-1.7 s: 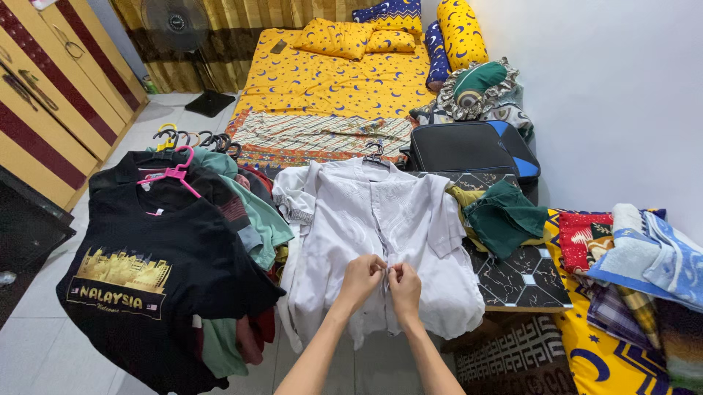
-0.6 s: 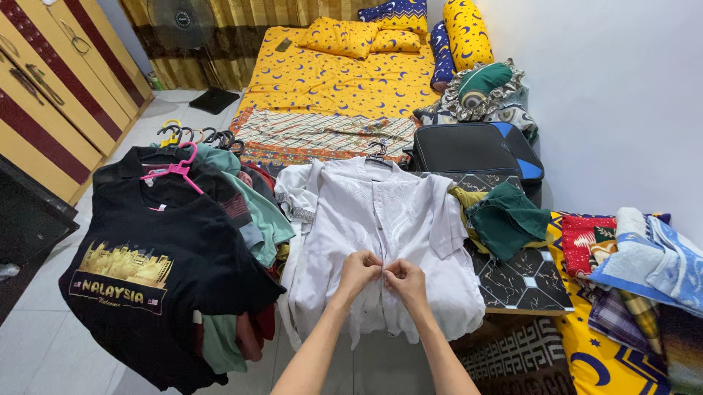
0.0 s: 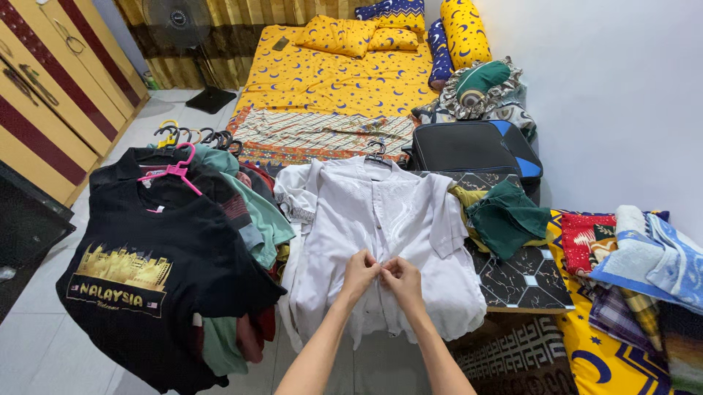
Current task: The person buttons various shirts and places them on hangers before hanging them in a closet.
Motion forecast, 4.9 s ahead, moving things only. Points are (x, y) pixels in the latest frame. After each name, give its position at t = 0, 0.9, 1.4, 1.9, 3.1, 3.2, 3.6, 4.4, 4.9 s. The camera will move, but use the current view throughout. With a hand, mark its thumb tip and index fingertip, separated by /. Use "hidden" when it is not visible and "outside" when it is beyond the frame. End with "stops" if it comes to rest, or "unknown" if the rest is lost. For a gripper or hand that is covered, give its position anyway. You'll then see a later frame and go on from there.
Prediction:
plain white shirt on black hanger: (381, 237) (382, 242) (380, 217) (377, 182) outside outside outside outside outside
left hand: (378, 264)/(373, 265) (354, 235)/(344, 206) (354, 232)/(344, 204) (324, 190)/(298, 170) outside outside outside outside outside
right hand: (381, 269)/(384, 270) (407, 191)/(410, 188) (403, 175)/(408, 170) (408, 112)/(412, 106) outside outside (35, 313)/(35, 308) outside outside

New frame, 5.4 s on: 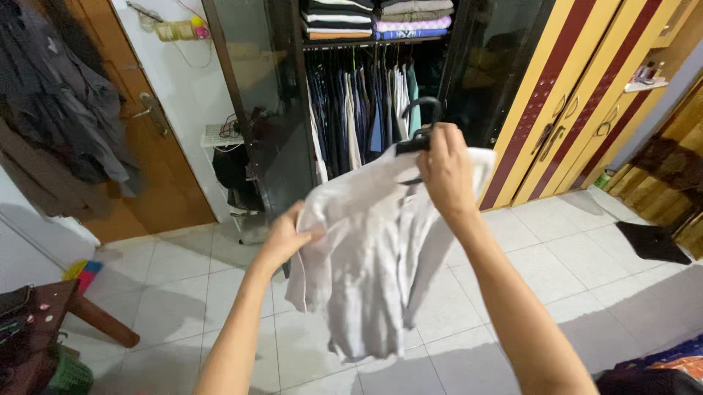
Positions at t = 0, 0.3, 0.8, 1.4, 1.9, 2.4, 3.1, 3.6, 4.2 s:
plain white shirt on black hanger: (376, 247) (388, 233) (430, 217) (427, 225) (427, 204) (435, 210) (461, 157) (447, 150) (447, 142)
left hand: (326, 230)/(320, 210) (312, 246)/(314, 235) (280, 233)/(294, 223) (383, 269)/(394, 271) (396, 255)/(412, 264) (381, 226)/(384, 227) (374, 117)/(372, 116) (380, 101)/(379, 99) (407, 98)/(401, 89)
right hand: (420, 155)/(425, 138) (457, 147)/(465, 139) (500, 140)/(511, 139) (470, 131)/(480, 116) (459, 125)/(468, 115) (498, 119)/(498, 114) (484, 113)/(487, 110) (476, 111)/(478, 109) (470, 119)/(471, 121)

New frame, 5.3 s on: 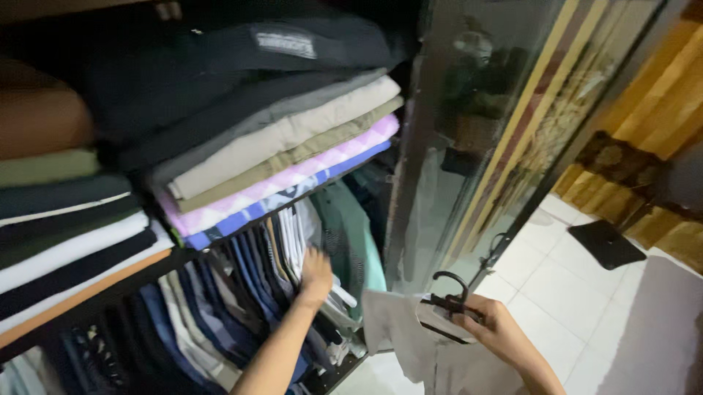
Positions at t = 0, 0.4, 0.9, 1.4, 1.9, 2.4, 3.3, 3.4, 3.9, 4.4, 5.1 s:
plain white shirt on black hanger: (434, 353) (371, 322) (344, 274) (359, 281) (352, 269) (348, 263) (331, 283) stops
left hand: (328, 259)/(316, 241) (321, 306)/(314, 288) (329, 328)/(324, 314) (352, 329)/(366, 327) (326, 245)/(310, 213) (329, 246)/(313, 215) (316, 271)/(295, 225) (316, 280)/(293, 231) (335, 381)/(300, 310) outside outside
right hand: (456, 319)/(453, 316) (372, 258)/(376, 255) (338, 206)/(340, 206) (319, 181)/(320, 176) (318, 183)/(317, 177) (314, 193)/(310, 185) (361, 244)/(370, 193) (369, 265)/(383, 206) (467, 392)/(502, 305) outside unknown

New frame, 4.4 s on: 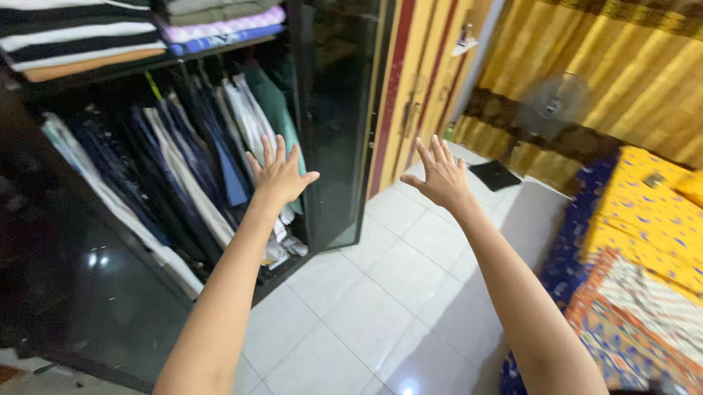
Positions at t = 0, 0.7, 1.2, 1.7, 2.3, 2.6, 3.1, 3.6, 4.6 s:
left hand: (318, 176)/(294, 142) (467, 245)/(455, 196) (659, 357)/(647, 289) outside outside outside outside outside outside
right hand: (400, 179)/(418, 139) (633, 316)/(698, 276) outside unknown

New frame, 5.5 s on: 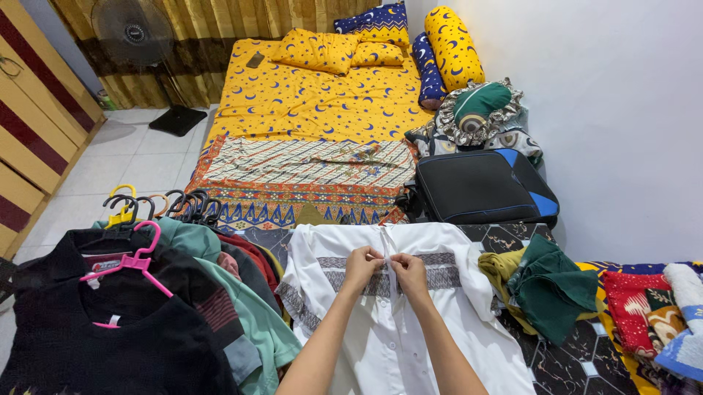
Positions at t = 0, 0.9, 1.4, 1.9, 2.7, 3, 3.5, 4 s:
left hand: (382, 261)/(381, 259) (378, 259)/(373, 263) (370, 274)/(371, 272) (382, 287)/(374, 284) (388, 305)/(382, 299) (387, 305)/(383, 302) (391, 296)/(390, 294) (389, 292)/(387, 295)
right hand: (391, 262)/(389, 260) (384, 264)/(386, 264) (393, 285)/(390, 278) (389, 291)/(392, 289) (397, 300)/(403, 300) (397, 302)/(401, 303) (398, 297)/(398, 297) (392, 298)/(396, 297)

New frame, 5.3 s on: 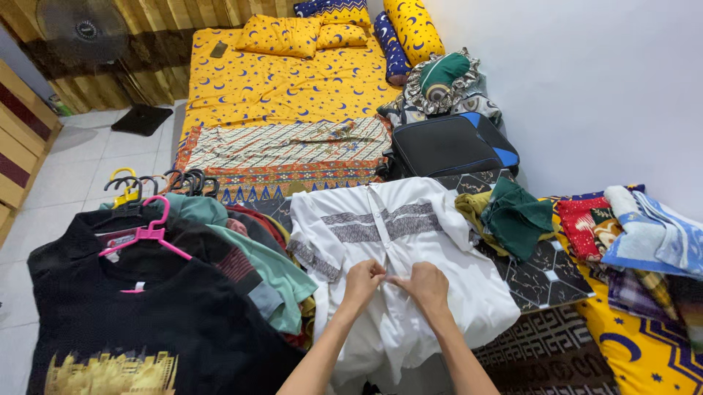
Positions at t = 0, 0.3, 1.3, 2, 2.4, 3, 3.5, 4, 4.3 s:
left hand: (382, 276)/(381, 271) (384, 278)/(387, 269) (402, 268)/(400, 262) (392, 272)/(390, 258) (404, 310)/(401, 307) (393, 310)/(391, 307) (409, 307)/(410, 301) (411, 310)/(412, 303) (414, 311)/(415, 309)
right hand: (393, 281)/(416, 281) (406, 276)/(411, 274) (404, 273)/(407, 273) (409, 283)/(406, 280) (414, 301)/(414, 303) (423, 299)/(426, 300) (420, 300)/(422, 306) (416, 317)/(426, 322) (422, 311)/(422, 316)

